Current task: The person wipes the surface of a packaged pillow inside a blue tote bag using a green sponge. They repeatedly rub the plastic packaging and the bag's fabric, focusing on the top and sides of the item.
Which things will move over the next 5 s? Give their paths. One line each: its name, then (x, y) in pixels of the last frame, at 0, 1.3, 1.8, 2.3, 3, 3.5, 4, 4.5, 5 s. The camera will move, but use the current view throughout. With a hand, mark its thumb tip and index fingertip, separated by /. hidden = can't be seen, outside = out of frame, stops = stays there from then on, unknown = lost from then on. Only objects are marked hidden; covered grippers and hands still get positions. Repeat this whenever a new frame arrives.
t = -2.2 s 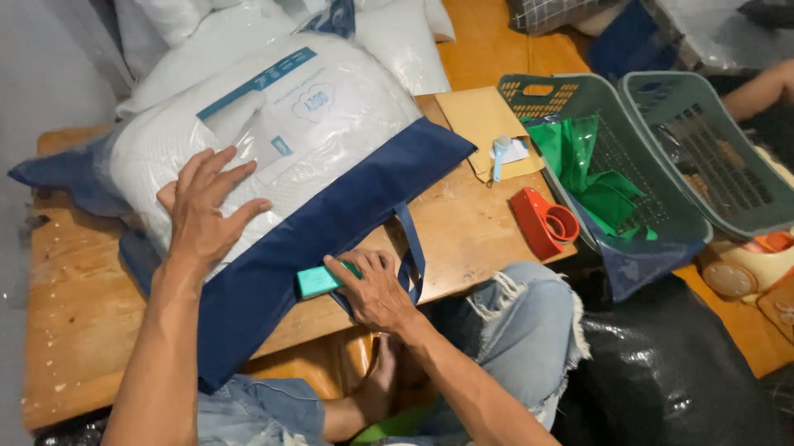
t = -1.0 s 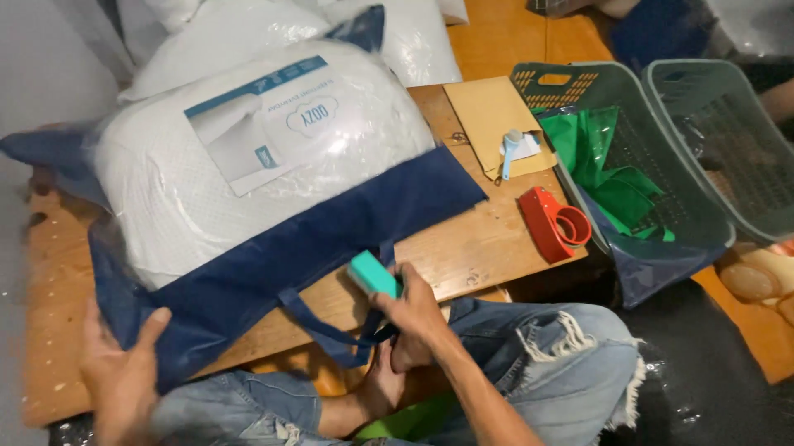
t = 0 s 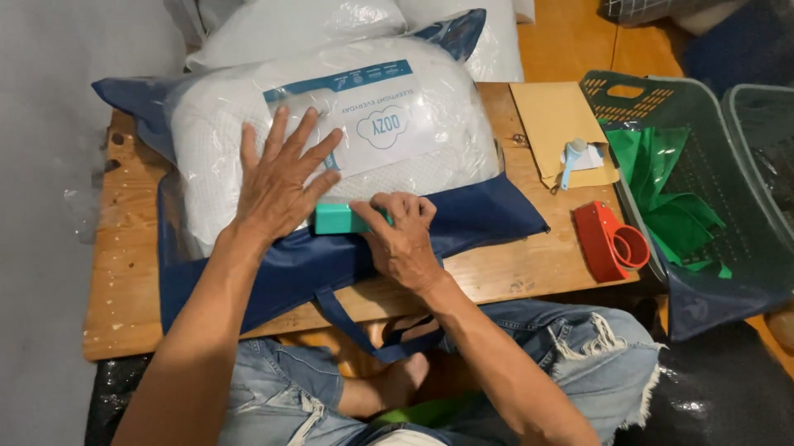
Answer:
green sponge: (345, 218) (390, 275) (418, 230) (464, 220) (500, 205) (517, 173) (541, 221) (466, 210) (467, 265)
left hand: (339, 173)/(341, 133) (386, 179)/(352, 140) (396, 189)/(389, 121) (428, 189)/(397, 107) (430, 195)/(412, 113) (427, 198)/(411, 116) (422, 197)/(409, 113) stops
right hand: (361, 226)/(351, 207) (412, 280)/(401, 265) (447, 226)/(422, 215) (458, 244)/(482, 203) (485, 214)/(505, 185) (509, 173)/(522, 150) (524, 238)/(529, 209) (492, 204)/(474, 194) (497, 269)/(475, 254)

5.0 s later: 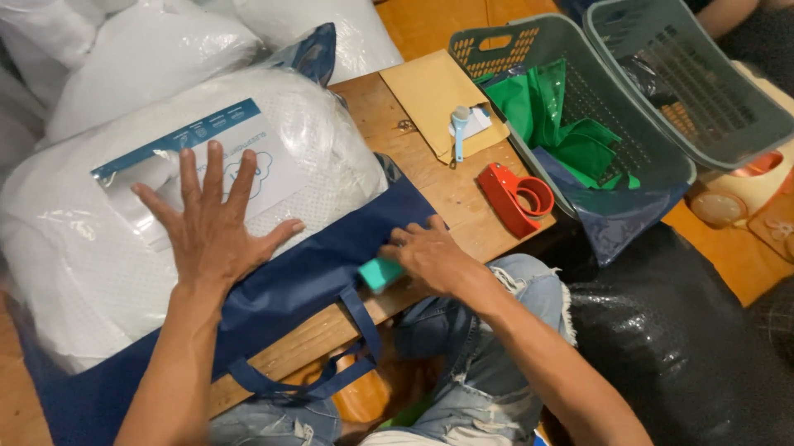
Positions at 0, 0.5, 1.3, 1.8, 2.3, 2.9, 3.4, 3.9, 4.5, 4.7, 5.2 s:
green sponge: (383, 271) (325, 270) (268, 302) (192, 296) (227, 352) (181, 386) (160, 376) outside (54, 407) outside (4, 422)
left hand: (300, 228)/(248, 154) (280, 203)/(252, 152) (213, 228)/(175, 160) (213, 226)/(175, 160) (204, 222)/(178, 165) (192, 214)/(175, 165) (221, 231)/(181, 171) (233, 231)/(171, 165) (232, 235)/(163, 166) stops
right hand: (414, 266)/(388, 259) (348, 255)/(325, 253) (295, 288)/(273, 291) (229, 289)/(192, 280) (245, 333)/(219, 327) (201, 383)/(177, 365) (150, 390)/(151, 390) (108, 425)/(95, 409) (78, 429)/(58, 388) outside/(35, 442) outside

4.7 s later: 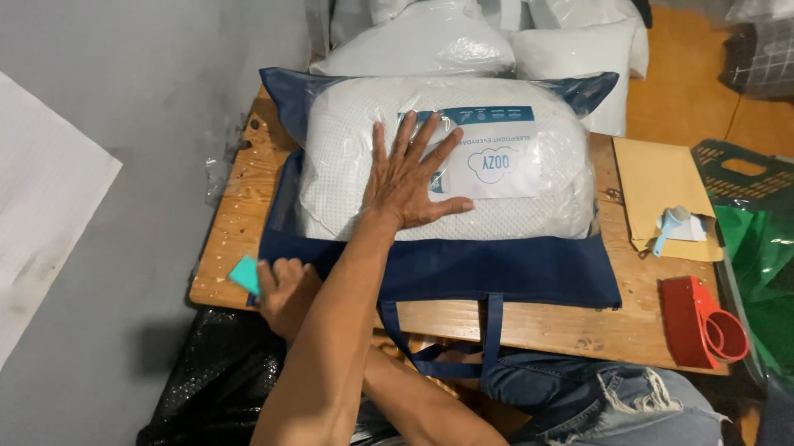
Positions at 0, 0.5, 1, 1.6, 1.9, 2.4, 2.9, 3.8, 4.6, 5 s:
green sponge: (251, 278) (264, 237) (274, 293) (346, 337) (431, 243) (433, 324) (516, 222) (586, 254) (521, 219) (549, 193)
left hand: (475, 204)/(460, 129) (473, 209)/(457, 133) (475, 207)/(461, 131) (475, 201)/(462, 133) (458, 171)/(458, 137) (475, 207)/(461, 136) (472, 208)/(469, 132) (478, 212)/(468, 135) (457, 260)/(438, 142) (435, 264)/(425, 154)
right hand: (257, 297)/(258, 262) (258, 275)/(257, 240) (316, 284)/(314, 263) (356, 337)/(350, 332) (447, 260)/(438, 233) (455, 336)/(444, 314) (497, 242)/(536, 211) (568, 261)/(589, 235) (491, 247)/(519, 214) (527, 213)/(552, 181)

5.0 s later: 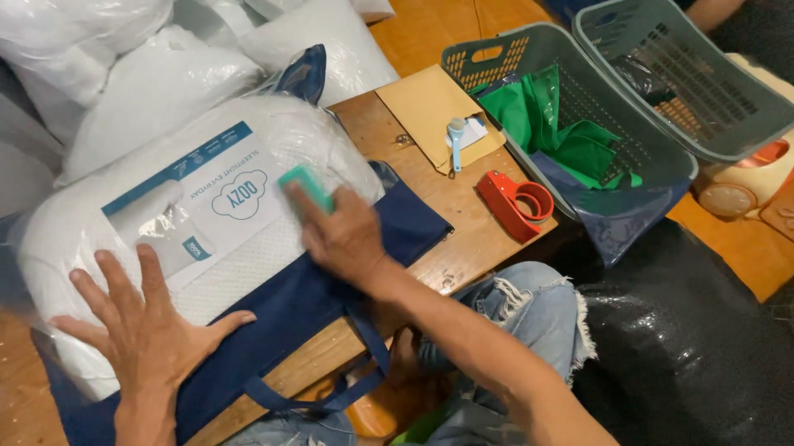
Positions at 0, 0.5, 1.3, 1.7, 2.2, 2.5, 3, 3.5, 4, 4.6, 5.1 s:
green sponge: (308, 192) (394, 174) (200, 253) (340, 134) (365, 132) (166, 233) (313, 123) (316, 110) (276, 109) (228, 114) (234, 126)
left hand: (249, 327)/(138, 245) (88, 340)/outside (239, 291)/(143, 209) (277, 303)/(188, 211) (256, 270)/(151, 220) (241, 283)/(120, 250) (263, 272)/(179, 217) (272, 269)/(196, 211) (282, 281)/(214, 216) (284, 285)/(211, 223) (280, 282)/(208, 219)
right hand: (310, 217)/(293, 184) (395, 180)/(405, 160) (212, 280)/(189, 255) (342, 146)/(341, 123) (359, 144)/(375, 116) (169, 249)/(153, 235) (315, 134)/(310, 110) (306, 118)/(320, 95) (280, 121)/(286, 119) (246, 112)/(250, 125) (256, 149)/(233, 117)

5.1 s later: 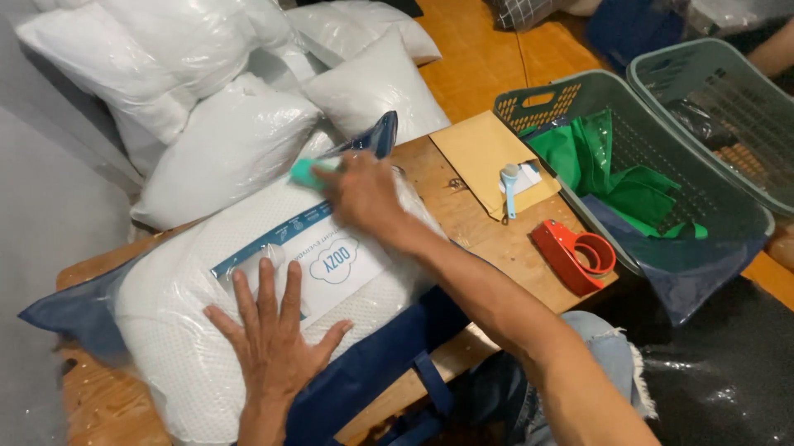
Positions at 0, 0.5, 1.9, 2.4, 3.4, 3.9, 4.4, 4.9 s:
packaged pillow in blue tote bag: (292, 316) (292, 316) (292, 316) (292, 316) (299, 314) (300, 308) (302, 307) (305, 295)
green sponge: (313, 175) (400, 150) (474, 230) (442, 246) (428, 251) (372, 274) (367, 243) outside
left hand: (349, 326)/(291, 266) (348, 321)/(291, 260) (346, 324)/(292, 262) (334, 315)/(294, 259) (255, 315)/(191, 286) (225, 416)/(180, 407) (218, 439)/(188, 425) (269, 418)/(244, 392)
right hand: (330, 195)/(312, 166) (413, 172)/(405, 143) (476, 240)/(480, 211) (439, 266)/(459, 232) (421, 267)/(446, 233) (376, 296)/(384, 264) (365, 263)/(384, 217) outside/(230, 441)

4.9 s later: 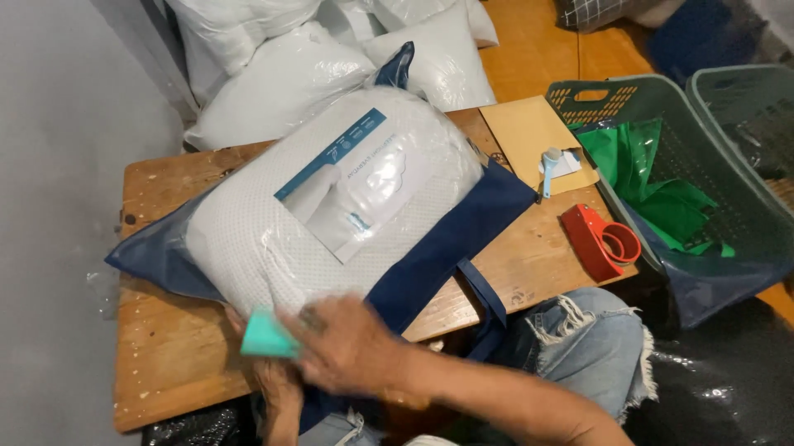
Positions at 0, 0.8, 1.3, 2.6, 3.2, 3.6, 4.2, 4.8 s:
green sponge: (273, 337) (277, 168) (188, 283) hidden (303, 119) (190, 190) (269, 139) (331, 99)
left hand: (291, 328)/(274, 300) (272, 329)/(232, 314) (298, 338)/(299, 333) (281, 335)/(240, 318) stops
right hand: (294, 354)/(280, 310) (291, 195)/(281, 153) (219, 300)/(190, 286) (159, 249)/(187, 248) (312, 127)/(314, 131) (212, 195)/(208, 183) (191, 209)/(198, 215) (345, 104)/(345, 105)

